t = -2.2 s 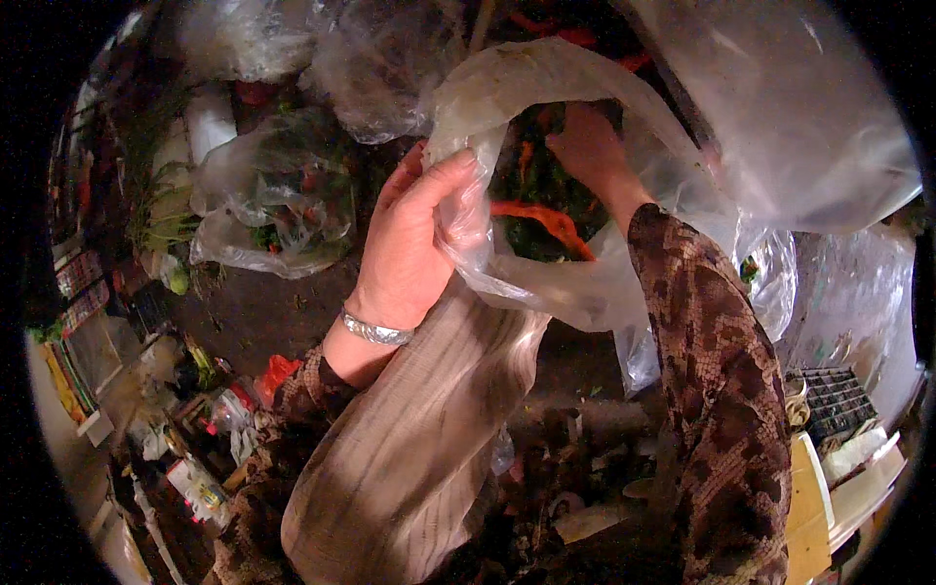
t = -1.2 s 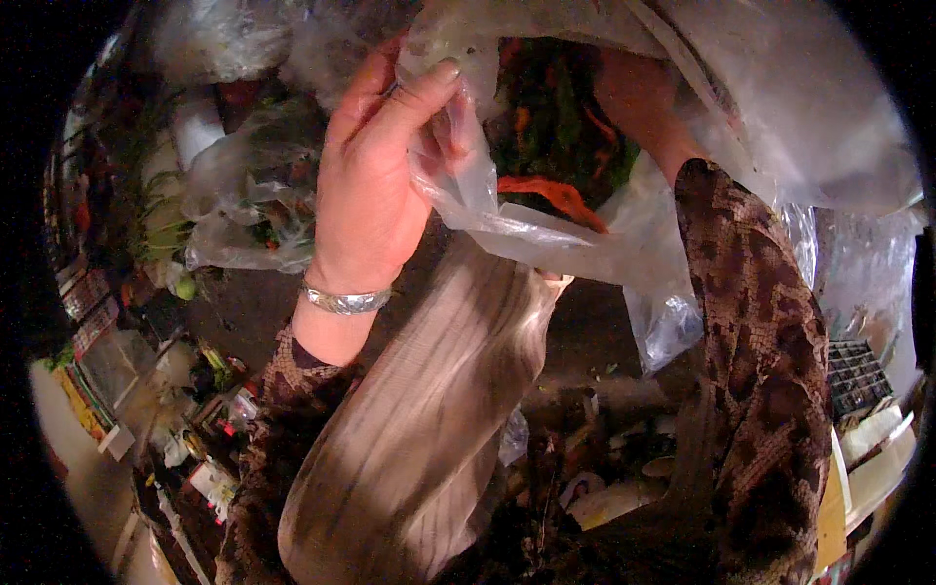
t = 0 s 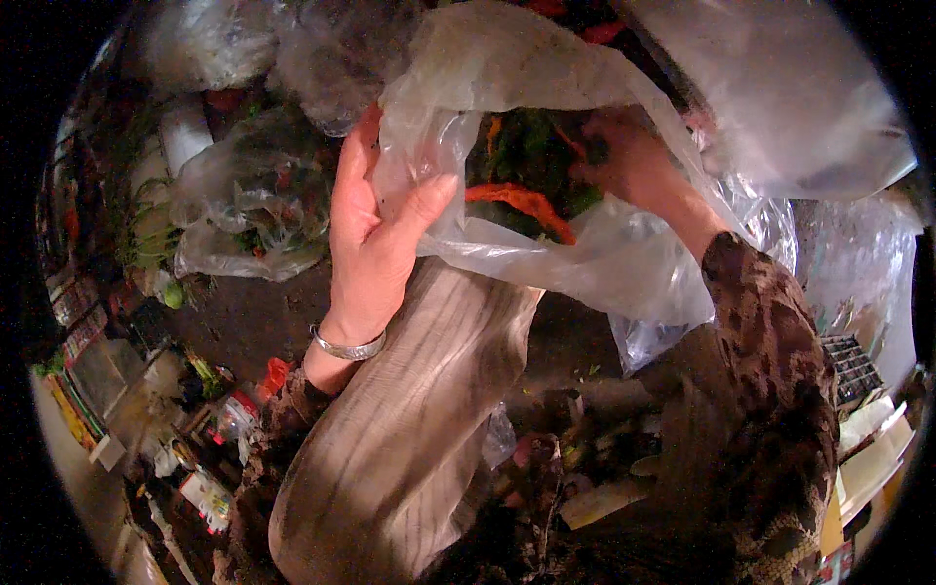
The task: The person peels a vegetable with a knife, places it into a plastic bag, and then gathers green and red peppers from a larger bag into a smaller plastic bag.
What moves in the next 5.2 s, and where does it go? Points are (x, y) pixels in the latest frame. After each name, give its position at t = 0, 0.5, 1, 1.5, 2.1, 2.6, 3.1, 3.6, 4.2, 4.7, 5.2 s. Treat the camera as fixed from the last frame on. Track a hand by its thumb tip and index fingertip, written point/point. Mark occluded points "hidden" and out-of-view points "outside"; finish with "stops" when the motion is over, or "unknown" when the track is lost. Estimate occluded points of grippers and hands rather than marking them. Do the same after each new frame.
large translucent plastic bag of peppers: (541, 161) (544, 166) (551, 161) (551, 166) (548, 166) (546, 167) (571, 163) (562, 168) (565, 176) stops
short green pepper: hidden hidden hidden hidden hidden hidden hidden hidden (595, 201) (620, 59) hidden
left hand: (446, 173)/(399, 99) (422, 179)/(417, 150) (438, 188)/(431, 156) (436, 189)/(430, 160) (449, 196)/(444, 163) (446, 192)/(443, 162) (462, 207)/(461, 176) (473, 209)/(474, 185) (468, 209)/(464, 177) (463, 202)/(459, 170) (467, 209)/(465, 171)
right hand: (580, 167)/(586, 130) (635, 143)/(618, 91) (579, 189)/(580, 163) (675, 22)/outside (604, 185)/(571, 164) (639, 142)/(613, 116) (577, 196)/(571, 181) (610, 211)/(600, 187) (597, 216)/(583, 183) (629, 169)/(589, 125) (566, 237)/(564, 202)

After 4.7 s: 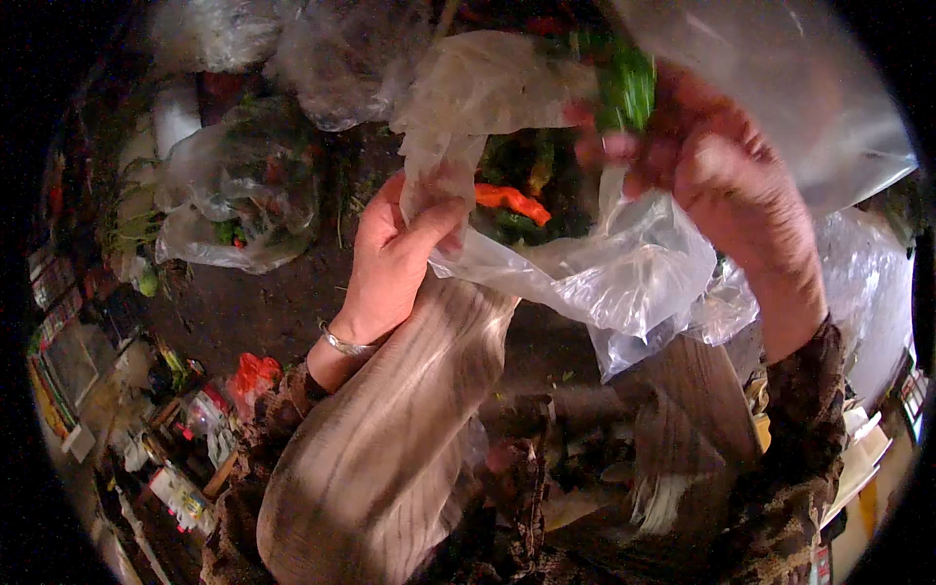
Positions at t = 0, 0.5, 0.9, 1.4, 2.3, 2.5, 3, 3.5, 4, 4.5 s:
dark green pepper: (512, 225) (512, 225) (510, 232) (539, 229) hidden hidden hidden hidden hidden hidden
left hand: (456, 204)/(453, 173) (459, 211)/(459, 174) (458, 214)/(458, 179) (458, 212)/(460, 183) (453, 209)/(456, 178) (462, 208)/(464, 172) (444, 216)/(450, 185) (447, 213)/(451, 180) (446, 222)/(450, 183) (426, 202)/(429, 165)
right hand: (621, 183)/(586, 139) (548, 245)/(547, 210) (543, 257)/(537, 217) (574, 254)/(564, 212) (587, 172)/(551, 171) (551, 242)/(537, 233) (555, 237)/(545, 220) (522, 263)/(518, 238) (498, 246)/(484, 202) (556, 265)/(536, 237)

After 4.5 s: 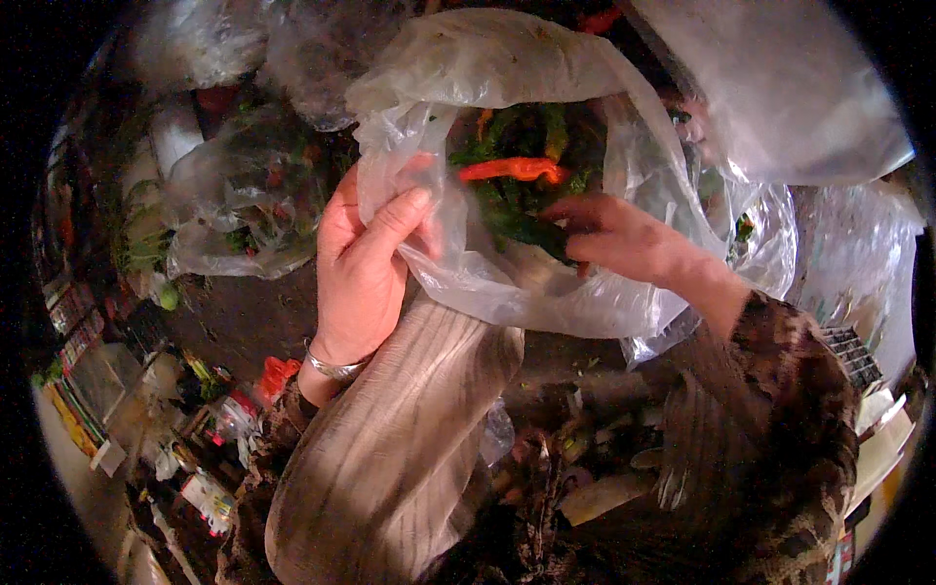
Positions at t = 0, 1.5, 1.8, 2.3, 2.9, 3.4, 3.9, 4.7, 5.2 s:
long green pepper with curled tip: hidden hidden hidden hidden (552, 174) (605, 159) (625, 201) (610, 180) (675, 76)
right hand: (569, 250)/(547, 222) (494, 183)/(495, 155) (540, 188)/(538, 148) (553, 154)/(553, 121) (578, 181)/(546, 164) (624, 175)/(608, 145) (645, 225)/(628, 201) (631, 189)/(616, 163) (700, 61)/(656, 32)

